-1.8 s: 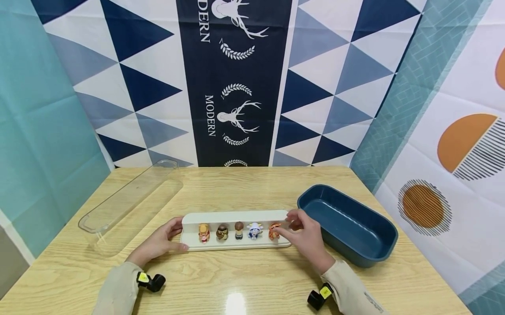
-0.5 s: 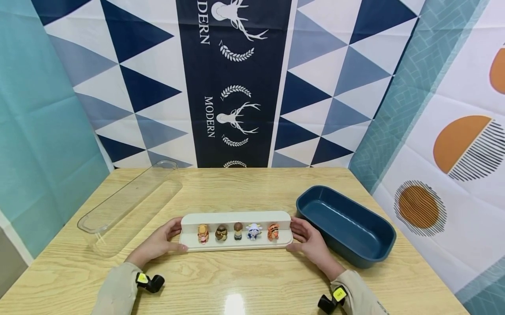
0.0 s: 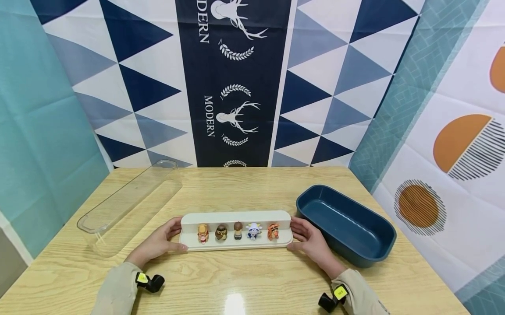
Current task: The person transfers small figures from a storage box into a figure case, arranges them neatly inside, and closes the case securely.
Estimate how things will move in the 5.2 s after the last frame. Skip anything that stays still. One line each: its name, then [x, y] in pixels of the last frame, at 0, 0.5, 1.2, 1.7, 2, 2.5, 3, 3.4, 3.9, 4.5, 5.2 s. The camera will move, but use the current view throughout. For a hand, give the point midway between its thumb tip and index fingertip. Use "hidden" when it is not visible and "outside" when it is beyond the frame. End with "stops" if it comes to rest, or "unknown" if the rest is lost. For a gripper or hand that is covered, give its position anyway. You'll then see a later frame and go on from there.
clear plastic case cover: [132, 207] [132, 207] [132, 207] [132, 207] [132, 207] [131, 206] [132, 205] [135, 201] [152, 183] [185, 171] [215, 191]
left hand: [196, 233] [196, 232] [186, 212] [152, 199] [127, 199] [124, 213] [126, 210] [130, 205] [144, 193] [163, 184] [189, 195]

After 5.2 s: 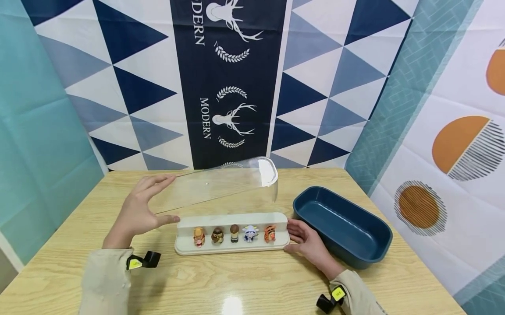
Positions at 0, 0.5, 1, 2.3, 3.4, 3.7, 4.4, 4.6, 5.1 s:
clear plastic case cover: [211, 193] [226, 207] [230, 214] [232, 219] [232, 221] [232, 222] stops
left hand: [184, 197] [196, 205] [204, 207] [210, 209] [211, 212] [211, 213] [212, 214] stops

